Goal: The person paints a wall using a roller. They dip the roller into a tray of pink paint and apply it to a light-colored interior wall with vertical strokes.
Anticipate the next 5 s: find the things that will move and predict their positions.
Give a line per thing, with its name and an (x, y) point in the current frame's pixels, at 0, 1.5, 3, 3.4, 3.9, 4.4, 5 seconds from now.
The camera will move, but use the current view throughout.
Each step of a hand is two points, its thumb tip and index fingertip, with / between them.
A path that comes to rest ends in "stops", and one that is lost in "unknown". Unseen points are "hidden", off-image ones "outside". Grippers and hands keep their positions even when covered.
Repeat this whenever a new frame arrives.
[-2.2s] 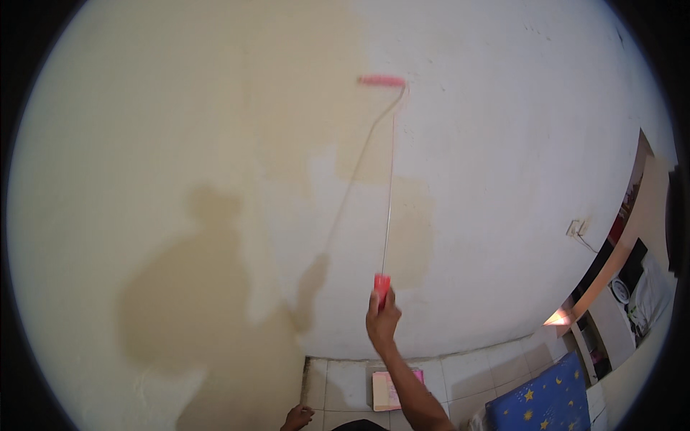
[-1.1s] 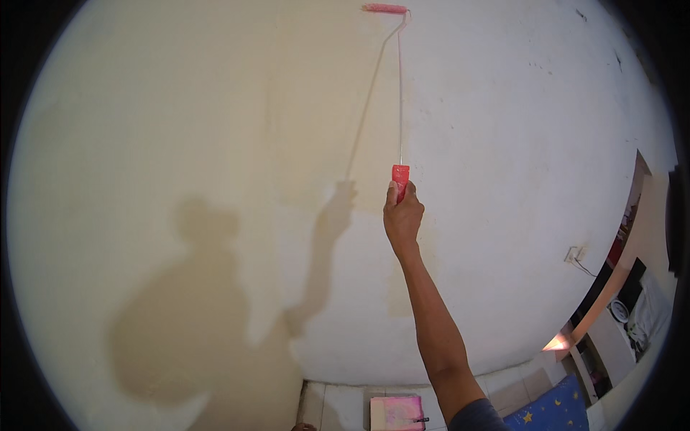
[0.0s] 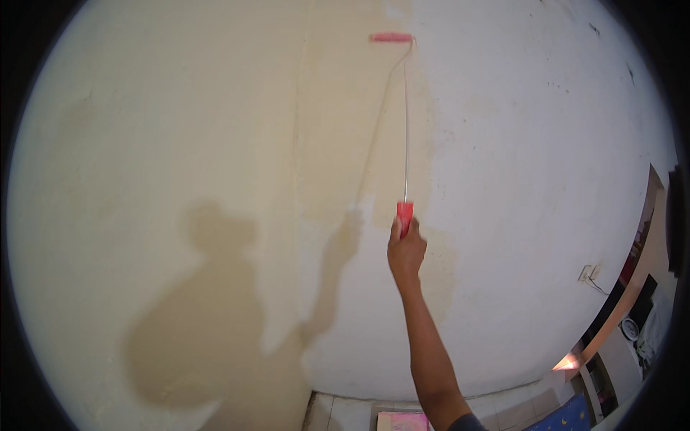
long paint roller with red handle: (406, 136) (432, 98) (412, 174) (409, 92) (391, 103) (355, 211) (307, 217)
left hand: outside outside outside outside/(335, 430) (328, 430)/(327, 430) outside outside
right hand: (398, 217)/(411, 217) (425, 171)/(433, 180) (405, 258)/(407, 255) (412, 145)/(410, 155) (381, 163)/(385, 167) (346, 302)/(353, 294) (305, 312)/(312, 303)

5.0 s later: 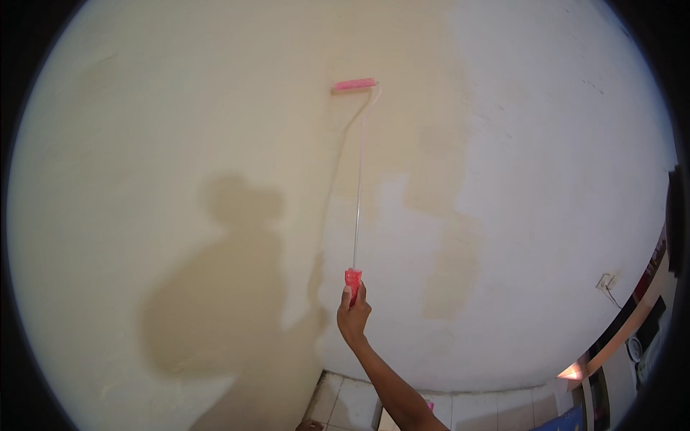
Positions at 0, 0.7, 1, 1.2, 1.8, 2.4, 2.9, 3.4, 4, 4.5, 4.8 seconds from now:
long paint roller with red handle: (359, 193) (336, 179) (327, 270) (335, 327) (440, 425) (435, 409) (434, 405) (434, 406) (436, 405) (438, 409) (441, 413)
left hand: (324, 426)/(321, 426) outside outside outside outside outside outside outside outside outside outside
right hand: (349, 287)/(357, 280) (320, 269)/(331, 261) (317, 351)/(326, 343) (334, 403)/(344, 398) outside (464, 407)/(465, 407) (462, 403)/(463, 402) (464, 407)/(465, 405) (465, 405)/(467, 405) (466, 413)/(467, 411) (470, 419)/(471, 419)

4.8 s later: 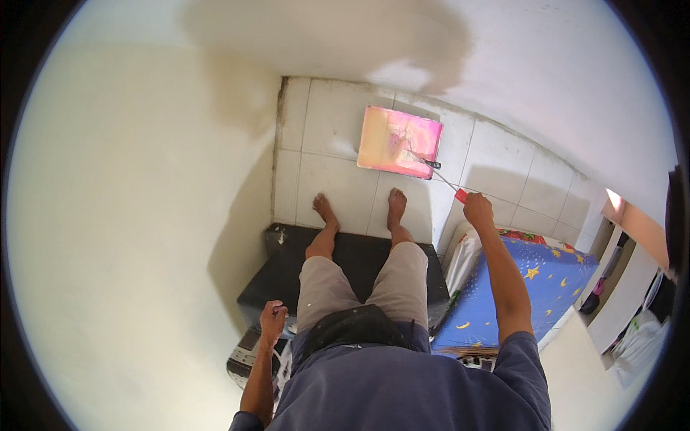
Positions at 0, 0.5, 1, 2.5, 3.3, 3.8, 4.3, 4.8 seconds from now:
long paint roller with red handle: (429, 167) (402, 229) (165, 148) hidden hidden hidden hidden hidden
left hand: (282, 308)/(280, 303) (238, 239)/(238, 238) (226, 207)/(229, 204) (225, 232)/(229, 223) (242, 228)/(249, 222) (224, 294)/(230, 281) (210, 353)/(214, 341) (175, 266)/(183, 256)
right hand: (468, 203)/(471, 202) (422, 306)/(432, 303) (274, 327)/(285, 312) unknown

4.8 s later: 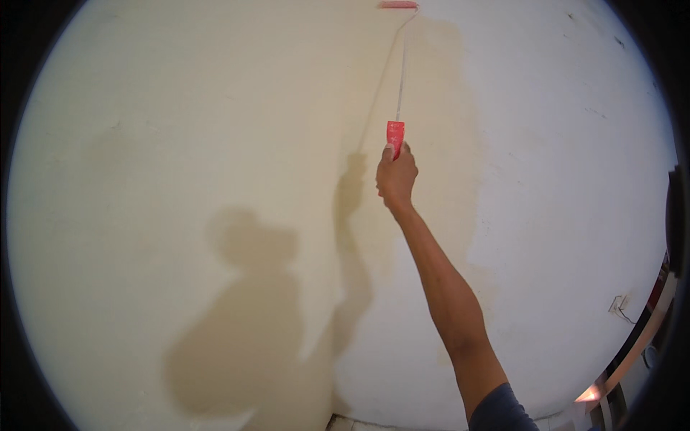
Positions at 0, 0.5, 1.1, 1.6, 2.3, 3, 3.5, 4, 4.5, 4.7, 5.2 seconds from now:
long paint roller with red handle: (401, 88) (475, 127) (553, 229) (574, 337) (514, 248) (511, 255) (517, 275) (520, 273) (531, 217) (512, 263) (520, 339)
right hand: (395, 139)/(396, 146) (464, 200)/(471, 193) (519, 337)/(512, 323) outside/(494, 417) (494, 308)/(491, 303) (490, 317)/(490, 307) (500, 336)/(498, 326) (502, 332)/(498, 327) (521, 258)/(513, 262) (494, 331)/(494, 321) (489, 415)/(493, 402)

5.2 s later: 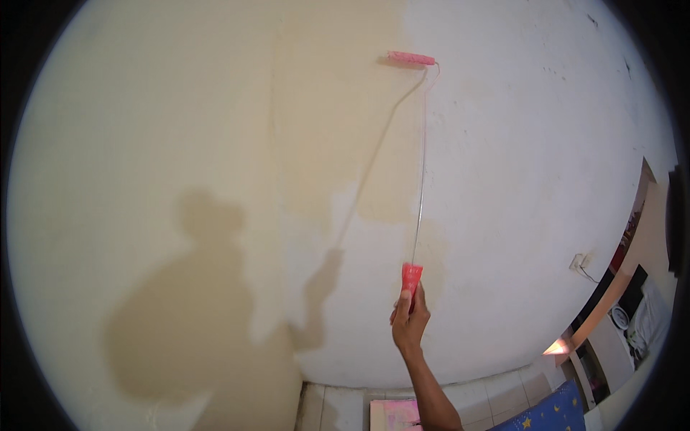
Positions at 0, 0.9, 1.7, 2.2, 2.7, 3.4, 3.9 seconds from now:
long paint roller with red handle: (423, 183) (413, 287) (423, 385) (404, 384) (420, 382) (418, 385) (427, 385)
right hand: (406, 289)/(411, 276) (438, 383)/(446, 375) (460, 378)/(461, 375) (436, 375)/(438, 373) (453, 373)/(454, 371) (448, 377)/(451, 374) (459, 382)/(462, 381)

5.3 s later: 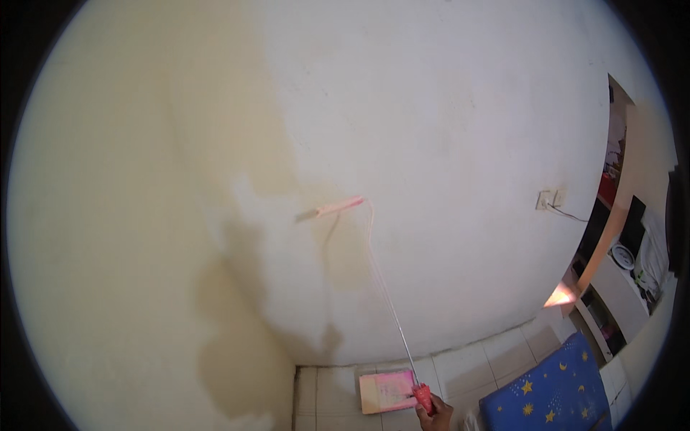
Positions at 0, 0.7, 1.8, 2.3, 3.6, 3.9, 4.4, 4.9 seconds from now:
long paint roller with red handle: (390, 302) (328, 176) (308, 158) (302, 168) (278, 85) (269, 93) (246, 31) (230, 10)
left hand: outside outside (280, 426)/(279, 426) stops
right hand: (419, 404)/(427, 394) (335, 275)/(344, 264) (312, 258)/(324, 245) (303, 263)/(316, 250) (290, 166)/(305, 158) (279, 168)/(295, 164) (259, 80)/(275, 82) (237, 42)/(253, 47)

